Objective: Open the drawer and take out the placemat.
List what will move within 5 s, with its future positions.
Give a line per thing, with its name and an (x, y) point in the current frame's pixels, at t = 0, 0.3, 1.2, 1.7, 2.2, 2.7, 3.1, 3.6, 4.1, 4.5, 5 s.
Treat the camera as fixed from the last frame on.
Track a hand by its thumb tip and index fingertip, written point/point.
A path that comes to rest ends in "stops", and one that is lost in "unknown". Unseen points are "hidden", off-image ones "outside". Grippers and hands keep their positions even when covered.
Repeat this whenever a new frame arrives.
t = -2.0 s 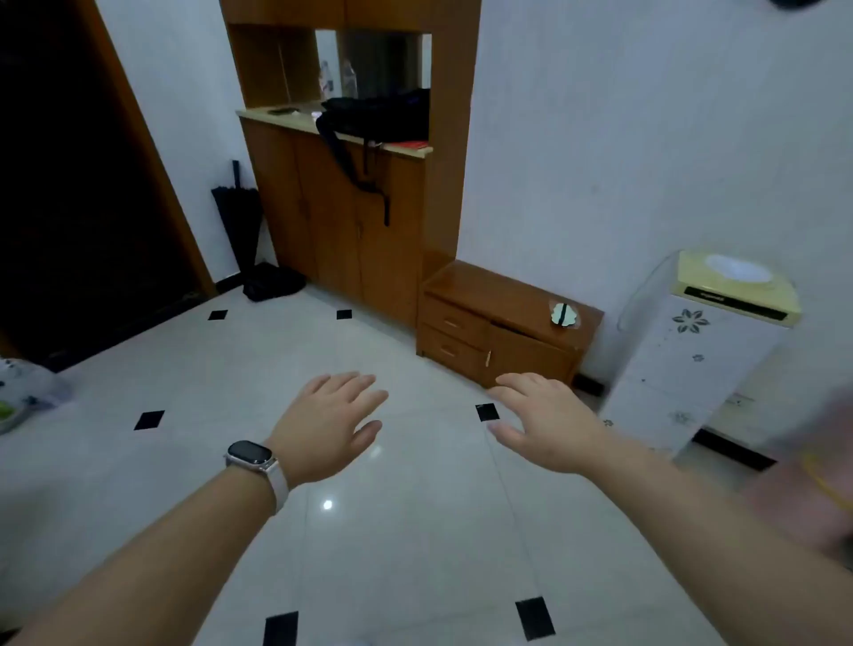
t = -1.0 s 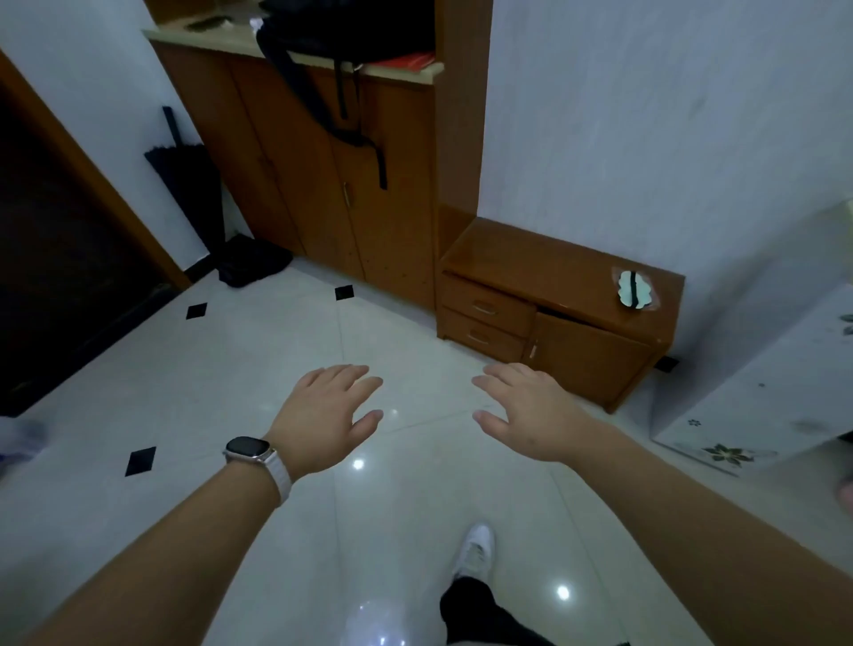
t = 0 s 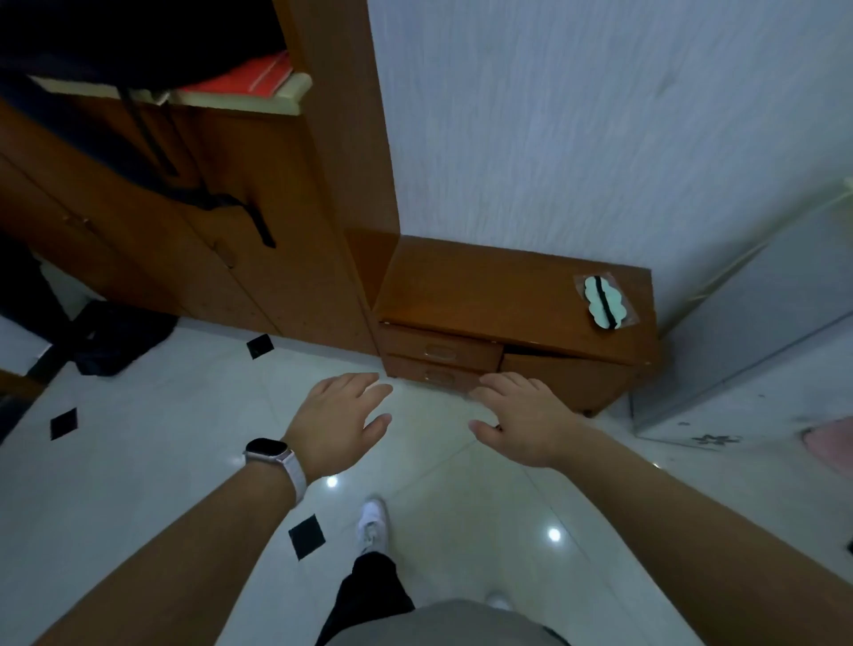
wooden drawer with brass handle: (435, 376) (435, 376) (435, 376) (435, 376) (438, 370) (437, 380) (434, 387) (432, 395) (432, 396) (428, 409) (428, 417)
left hand: (387, 414)/(387, 386) (355, 367)/(363, 347) (414, 396)/(415, 382) (436, 397)/(438, 381) (440, 403)/(442, 380) (432, 409)/(439, 387) (430, 420)/(436, 397) (423, 417)/(428, 402) (414, 403)/(417, 386) (408, 415)/(414, 400) (408, 419)/(411, 408)
right hand: (470, 419)/(470, 386) (428, 371)/(437, 350) (438, 400)/(443, 387) (448, 393)/(449, 375) (452, 389)/(449, 368) (455, 391)/(453, 370) (460, 394)/(458, 373) (454, 404)/(451, 382) (450, 408)/(451, 386) (447, 424)/(447, 400) (444, 432)/(446, 413)

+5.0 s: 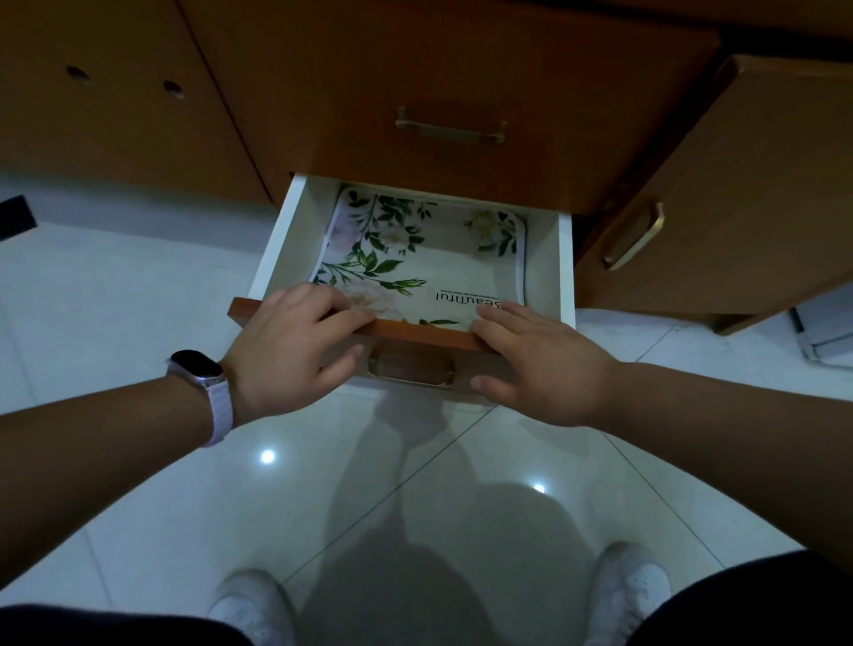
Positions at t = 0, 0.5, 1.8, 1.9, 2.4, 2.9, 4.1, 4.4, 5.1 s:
white floral placemat printed 'Beautiful': (424, 262) (424, 262) (419, 245) (419, 244) (426, 254) (426, 244) (442, 207) (467, 216) (466, 237)
left hand: (354, 347)/(360, 316) (375, 289)/(371, 265) (373, 271)/(365, 233) (373, 270)/(364, 233) (379, 277)/(368, 243) (381, 277)/(372, 244) (375, 253)/(364, 228) (379, 267)/(369, 249) (375, 307)/(326, 237)
right hand: (471, 380)/(467, 327) (462, 315)/(469, 290) (489, 273)/(498, 267) (492, 267)/(491, 266) (473, 311)/(476, 313) (472, 288)/(486, 301) (498, 261)/(489, 231) (532, 297)/(525, 260) (542, 347)/(558, 299)

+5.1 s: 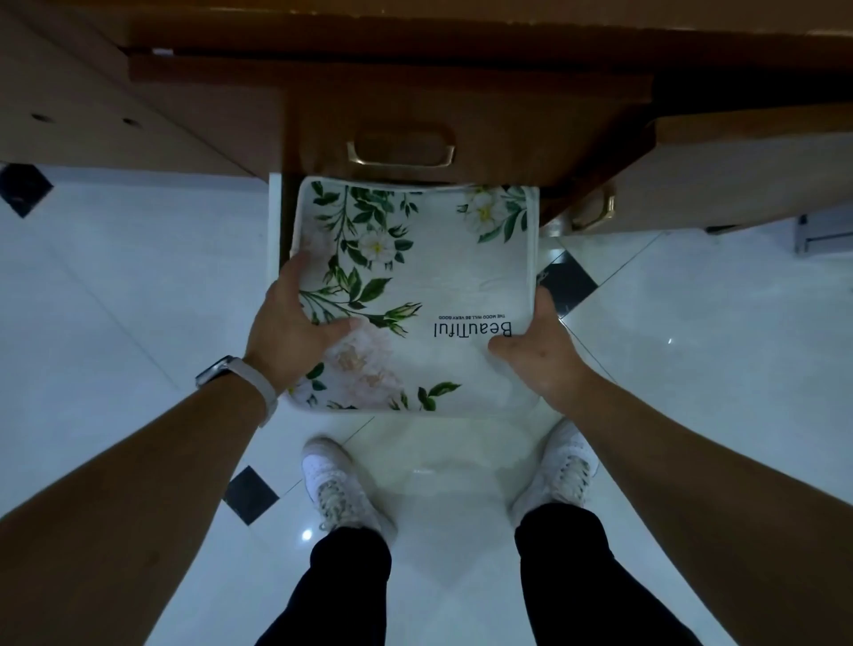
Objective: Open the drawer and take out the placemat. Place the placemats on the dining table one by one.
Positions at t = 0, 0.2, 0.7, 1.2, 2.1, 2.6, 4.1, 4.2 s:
white floral placemat printed 'Beautiful': (416, 293) (411, 297) (412, 363) (198, 499) hidden hidden hidden hidden
left hand: (361, 320)/(312, 255) (354, 329)/(299, 262) (350, 391)/(292, 318) outside unknown
right hand: (491, 339)/(510, 292) (491, 344)/(514, 290) (500, 411)/(530, 344) (553, 633)/(707, 446) unknown

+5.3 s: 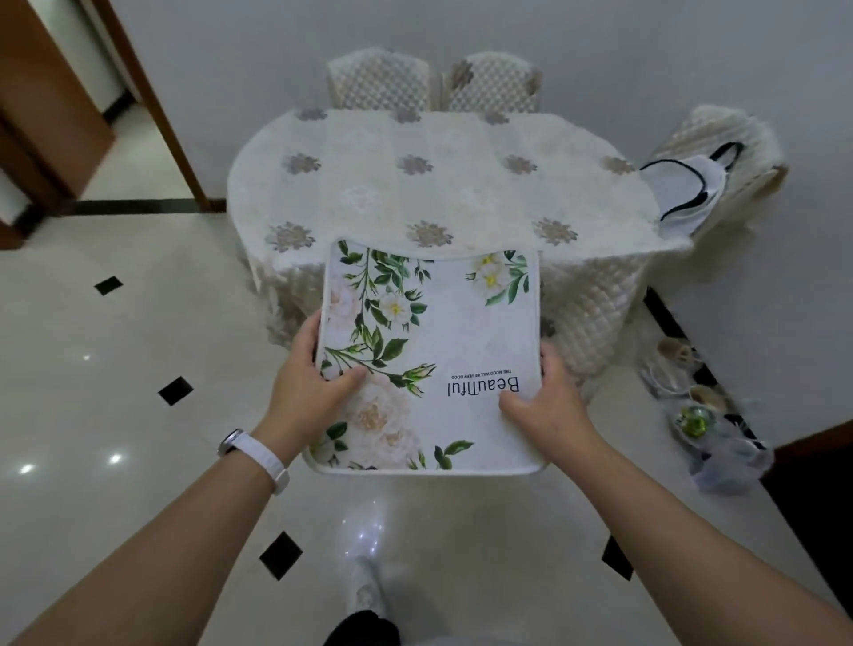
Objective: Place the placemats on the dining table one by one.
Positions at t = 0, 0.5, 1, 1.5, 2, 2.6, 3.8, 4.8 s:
white floral placemat printed 'Beautiful': (431, 358) (242, 284) (193, 224) (140, 191) (22, 171) (90, 152) (281, 116) (308, 159)
left hand: (367, 370)/(333, 309) (179, 302)/(129, 254) (135, 239)/(82, 203) (83, 206)/(25, 170) outside (40, 153)/(21, 128) (263, 104)/(272, 87) (308, 141)/(319, 136)
right hand: (504, 395)/(518, 346) (318, 300)/(332, 259) (262, 234)/(271, 199) (208, 200)/(212, 169) (102, 186)/(102, 153) (141, 168)/(160, 145) (288, 138)/(313, 131) (291, 178)/(307, 190)

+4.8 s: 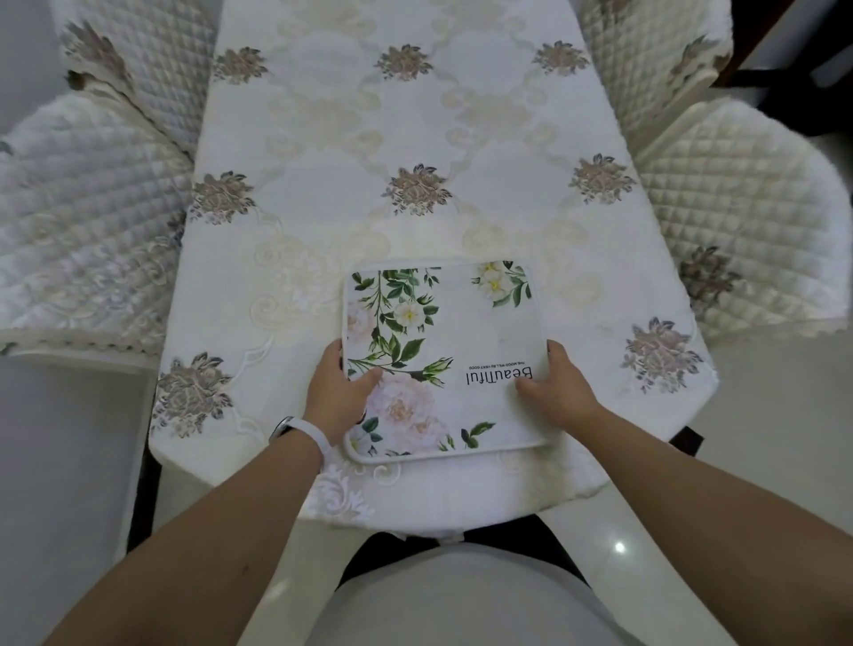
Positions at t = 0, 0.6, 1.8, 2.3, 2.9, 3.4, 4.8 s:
white floral placemat printed 'Beautiful': (445, 357) (448, 357) (507, 359) (640, 384) outside outside outside
left hand: (381, 366)/(359, 344) (367, 356)/(356, 338) (425, 358)/(428, 329) (534, 369)/(547, 340) outside outside outside
right hand: (519, 379)/(536, 349) (521, 361)/(532, 339) (598, 384)/(605, 363) (753, 414)/(768, 385) outside outside outside

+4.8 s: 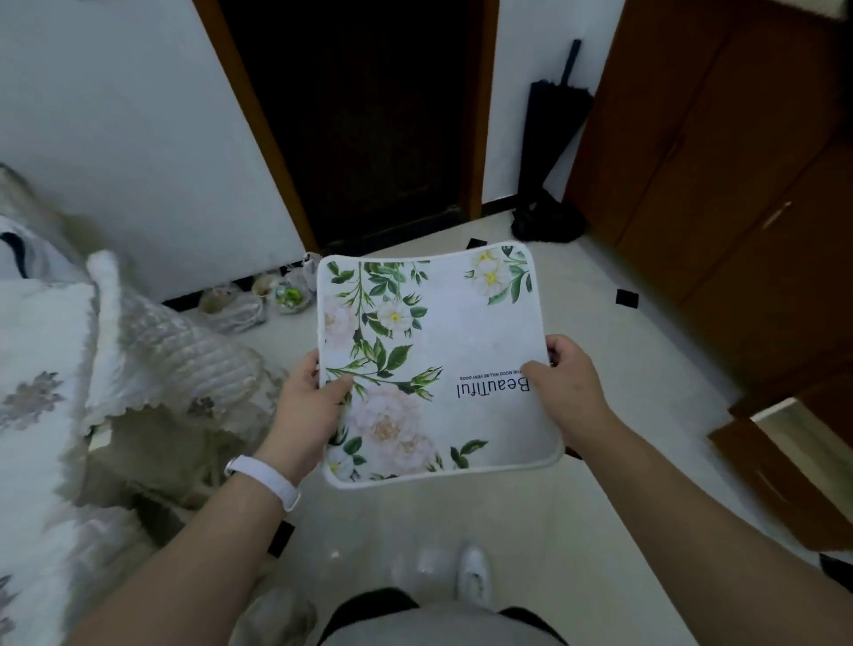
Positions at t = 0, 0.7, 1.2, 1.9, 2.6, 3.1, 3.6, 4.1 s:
white floral placemat printed 'Beautiful': (433, 364) (319, 257) (231, 188) (178, 140) (59, 175) outside outside outside
left hand: (348, 377)/(347, 349) (259, 287)/(252, 266) (176, 221)/(166, 202) (135, 170)/(122, 155) (27, 213)/(9, 208) outside outside outside
right hand: (529, 369)/(525, 354) (383, 239)/(378, 228) (292, 169)/(283, 158) (225, 122)/(216, 114) (97, 143)/(87, 141) outside outside outside

